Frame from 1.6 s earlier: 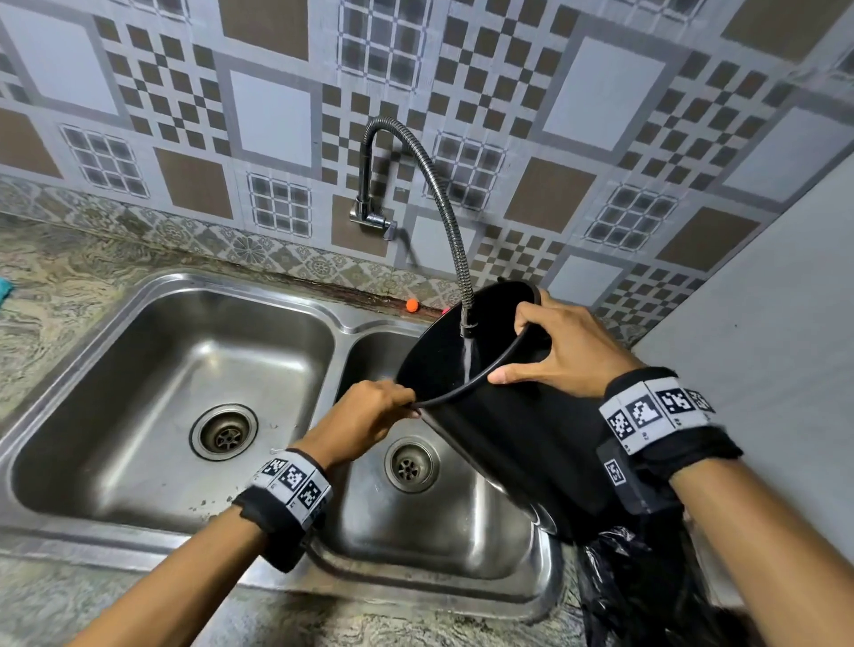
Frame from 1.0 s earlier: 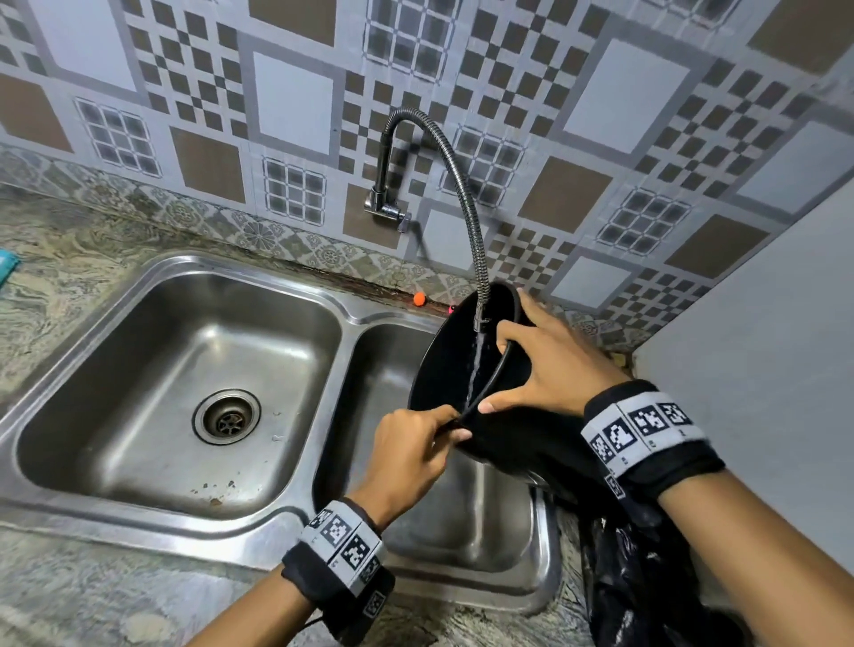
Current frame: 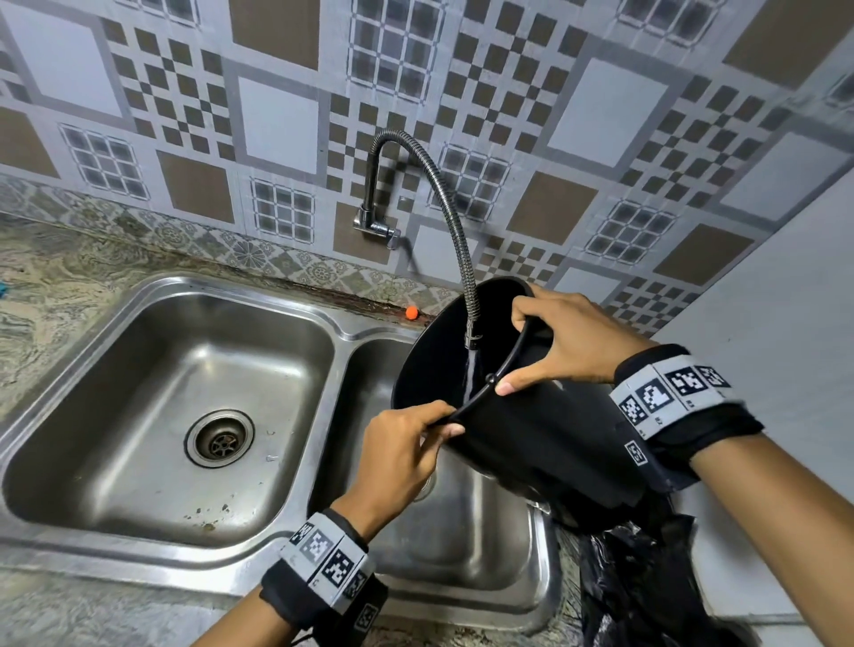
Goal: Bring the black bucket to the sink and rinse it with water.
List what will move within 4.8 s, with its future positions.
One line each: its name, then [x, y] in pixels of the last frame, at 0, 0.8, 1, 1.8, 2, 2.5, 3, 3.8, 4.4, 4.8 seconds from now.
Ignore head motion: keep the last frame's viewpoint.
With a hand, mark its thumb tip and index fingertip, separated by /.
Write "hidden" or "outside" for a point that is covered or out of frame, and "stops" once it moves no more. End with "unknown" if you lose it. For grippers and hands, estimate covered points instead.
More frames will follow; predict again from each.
black bucket: [527, 407] [522, 388] [525, 391] [519, 395] [525, 396] [541, 405] [550, 432] [554, 458] [561, 461] [584, 466]
left hand: [463, 424]/[460, 429] [466, 431]/[459, 428] [450, 429]/[447, 427] [475, 438]/[466, 429] [437, 431]/[436, 423] [446, 439]/[444, 434] [456, 458]/[458, 457] [475, 478]/[475, 484] [472, 475]/[468, 506] [474, 477]/[472, 516]
right hand: [498, 394]/[526, 337] [503, 407]/[534, 346] [514, 400]/[543, 343] [502, 412]/[533, 346] [509, 409]/[541, 346] [505, 393]/[529, 335] [507, 407]/[523, 356] [498, 471]/[504, 396] [488, 450]/[499, 382] [488, 442]/[495, 376]

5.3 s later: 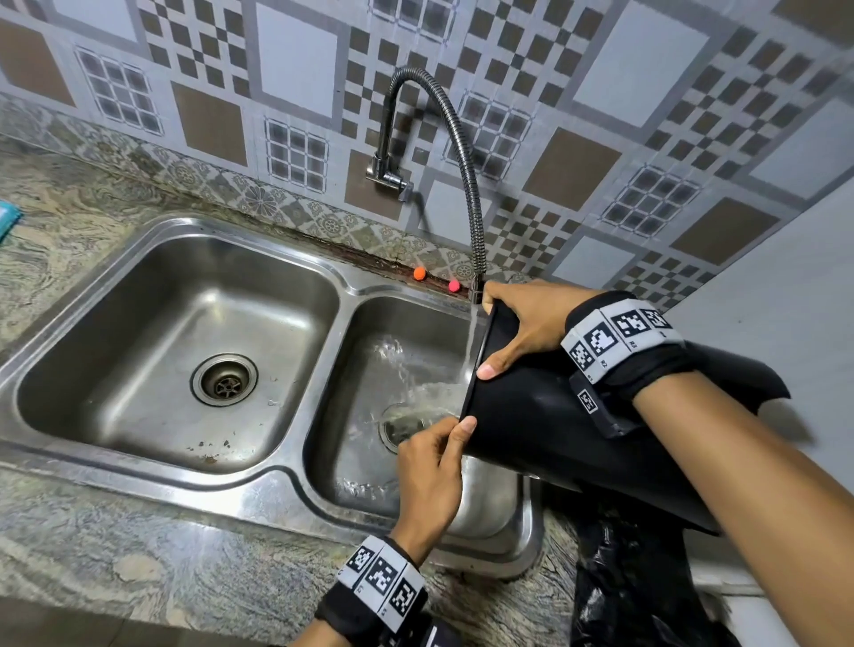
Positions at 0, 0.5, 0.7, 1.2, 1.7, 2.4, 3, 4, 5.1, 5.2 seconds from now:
black bucket: [600, 420] [606, 427] [609, 432] [565, 472] [500, 470] [489, 398] [472, 376] [477, 389] [481, 384] [480, 382]
left hand: [470, 415]/[465, 454] [469, 418]/[459, 463] [469, 422]/[457, 467] [424, 452]/[415, 499] [364, 415]/[361, 431] [367, 356]/[367, 383] [356, 339]/[364, 361] [378, 324]/[388, 331] [387, 338]/[390, 325] [384, 328]/[379, 326]
right hand: [478, 377]/[490, 320] [477, 382]/[488, 322] [477, 383]/[486, 325] [440, 405]/[449, 351] [401, 374]/[421, 290] [560, 384]/[627, 364] [567, 410]/[570, 392] [580, 351]/[591, 371] [561, 365]/[568, 340] [560, 365]/[567, 341]

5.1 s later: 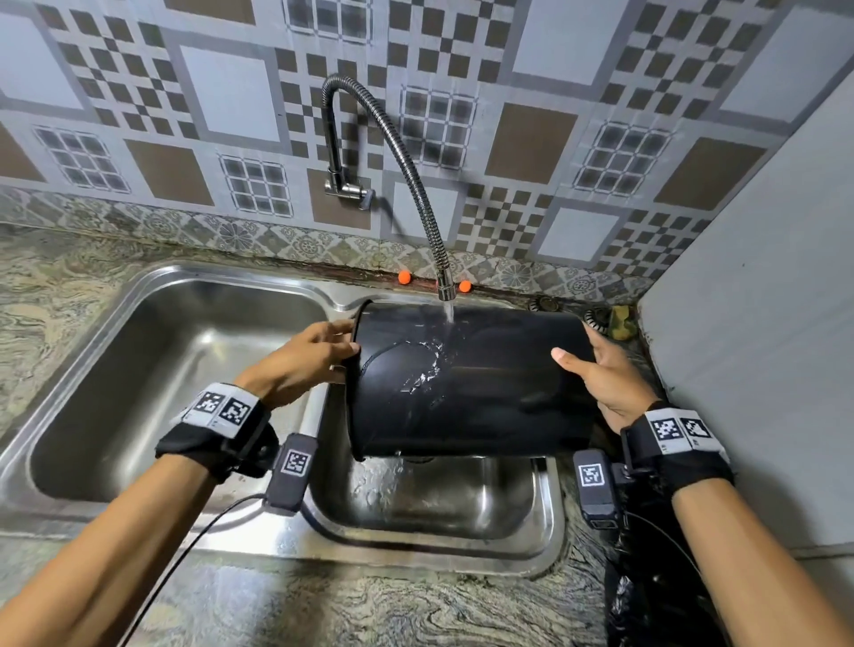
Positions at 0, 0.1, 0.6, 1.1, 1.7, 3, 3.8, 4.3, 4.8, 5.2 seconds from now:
black bucket: [470, 382] [468, 380] [476, 383] [475, 377] [471, 374] [451, 394] [462, 379] [461, 379] [475, 376] [455, 388]
left hand: [365, 351]/[368, 337] [360, 341]/[355, 341] [362, 324]/[363, 341] [365, 370]/[372, 356] [364, 351]/[367, 351] [352, 359]/[362, 319] [362, 333]/[358, 334] [370, 324]/[361, 329] [379, 379]/[384, 357] [349, 369]/[350, 369]
right hand: [549, 348]/[554, 320] [549, 347]/[555, 321] [554, 327]/[561, 320] [555, 313]/[559, 316] [555, 371]/[578, 367] [552, 347]/[572, 359] [554, 345]/[569, 331] [563, 370]/[581, 373] [565, 350]/[581, 369] [549, 329]/[558, 356]

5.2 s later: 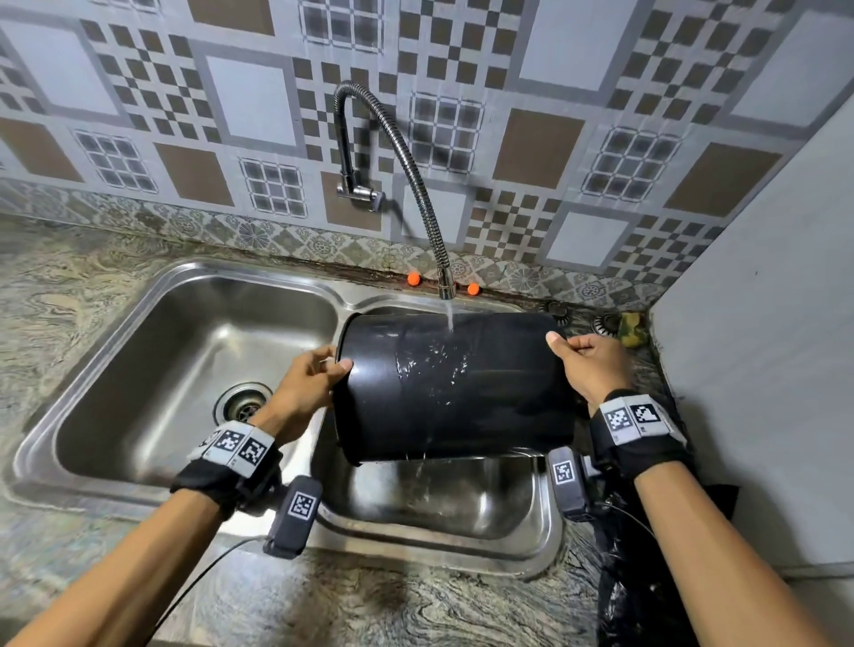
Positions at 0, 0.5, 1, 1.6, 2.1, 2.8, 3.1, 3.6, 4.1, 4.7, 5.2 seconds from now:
black bucket: [454, 386] [449, 389] [459, 378] [447, 385] [473, 381] [482, 387] [483, 386] [484, 381] [499, 375] [503, 369] [496, 370]
chrome tap handle: [376, 200] [376, 200] [376, 200] [376, 200] [376, 200] [376, 200] [376, 200] [376, 200] [376, 200] [381, 197] [383, 177]
left hand: [351, 364]/[353, 364] [351, 340]/[356, 335] [352, 315]/[346, 314] [353, 307]/[348, 314] [375, 323]/[365, 323] [383, 334]/[369, 333] [383, 330]/[370, 330] [378, 321]/[373, 334] [370, 230]/[374, 210] [369, 205]/[374, 204] [388, 168]/[385, 185]
right hand: [549, 331]/[558, 357] [545, 335]/[574, 358] [562, 317]/[584, 344] [546, 362]/[549, 364] [579, 358]/[585, 356] [571, 361]/[572, 333] [526, 423]/[556, 324] [533, 427]/[556, 327] [555, 424]/[581, 329] stops

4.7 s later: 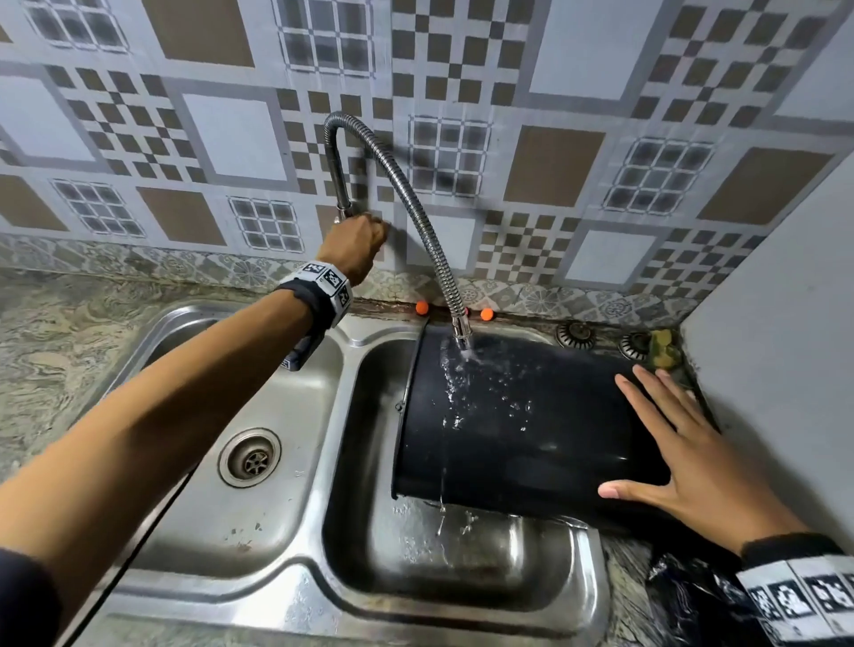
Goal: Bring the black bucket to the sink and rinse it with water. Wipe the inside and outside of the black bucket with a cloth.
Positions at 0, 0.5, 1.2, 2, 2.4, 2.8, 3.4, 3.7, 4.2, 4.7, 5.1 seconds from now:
black bucket: [534, 427] [526, 429] [523, 423] [539, 446] [504, 464] [470, 469] [425, 490] [455, 490] [471, 474] [458, 451] [480, 444]
striped olive cloth: hidden hidden hidden hidden hidden [673, 465] [673, 465] [673, 465] [673, 465] [673, 465] [655, 431]
chrome tap handle: [382, 229] [383, 210] [378, 196] [381, 217] stops
left hand: [369, 239]/[375, 237] [388, 199]/[385, 218] [373, 211]/[383, 193] [438, 435]/[446, 425] [399, 429]/[407, 419] [410, 450]/[411, 432] [481, 569]/[463, 577] [436, 585]/[389, 581] [368, 498]/[378, 451] [383, 493]/[395, 453] [403, 482]/[429, 457]
right hand: [602, 489]/[621, 375] [596, 493]/[616, 378] [595, 487]/[618, 374] [606, 500]/[632, 386] [581, 516]/[593, 394] [540, 490]/[546, 422] [526, 440]/[537, 454] [548, 471]/[563, 492] [579, 497]/[590, 491] [639, 454]/[641, 428] [642, 459]/[663, 441]

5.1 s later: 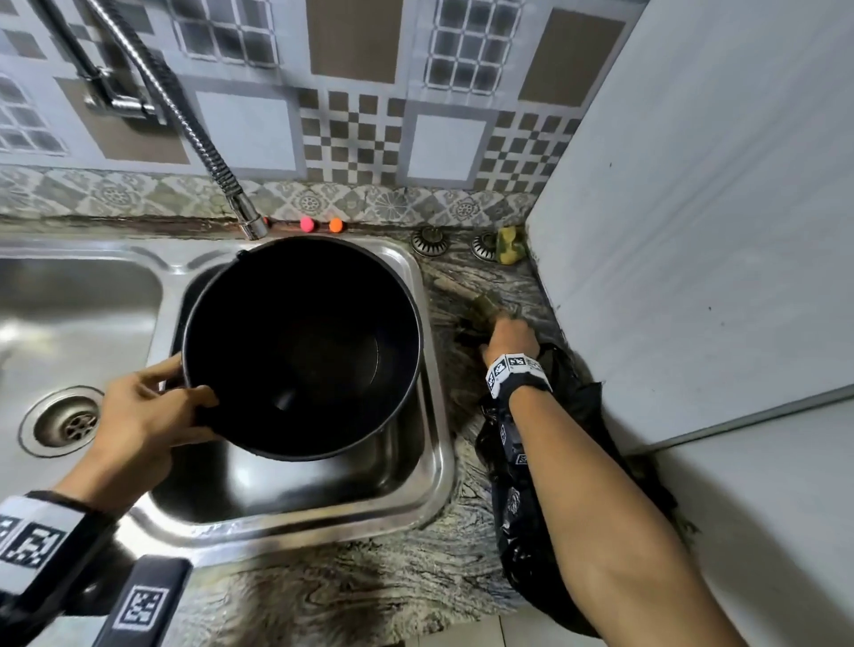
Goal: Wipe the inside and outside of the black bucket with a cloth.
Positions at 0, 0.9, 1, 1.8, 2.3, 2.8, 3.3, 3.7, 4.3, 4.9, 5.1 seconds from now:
black bucket: [303, 347] [306, 352] [308, 351] [306, 353] [316, 364] [338, 393] [331, 396] [335, 404] [346, 390] [308, 372] [294, 360]
striped olive cloth: [486, 312] [487, 317] [487, 319] [535, 273] [335, 385] [278, 513] [334, 393] hidden hidden [283, 446] [253, 459]
left hand: [217, 400]/[234, 366] [222, 403]/[239, 366] [222, 402]/[243, 367] [214, 415]/[230, 365] [239, 443]/[235, 388] [242, 456]/[222, 397] [230, 452]/[252, 369] [229, 462]/[238, 361] [253, 400]/[244, 353] [234, 452]/[230, 375] [229, 462]/[221, 391]
right hand: [487, 346]/[505, 327] [496, 329]/[504, 326] [479, 334]/[501, 335] [570, 239]/[534, 242] [376, 342]/[398, 358] [334, 488]/[324, 455] [361, 368]/[367, 349] [357, 405]/[355, 396] [353, 411]/[353, 386] [311, 440]/[328, 423] [305, 439]/[326, 416]

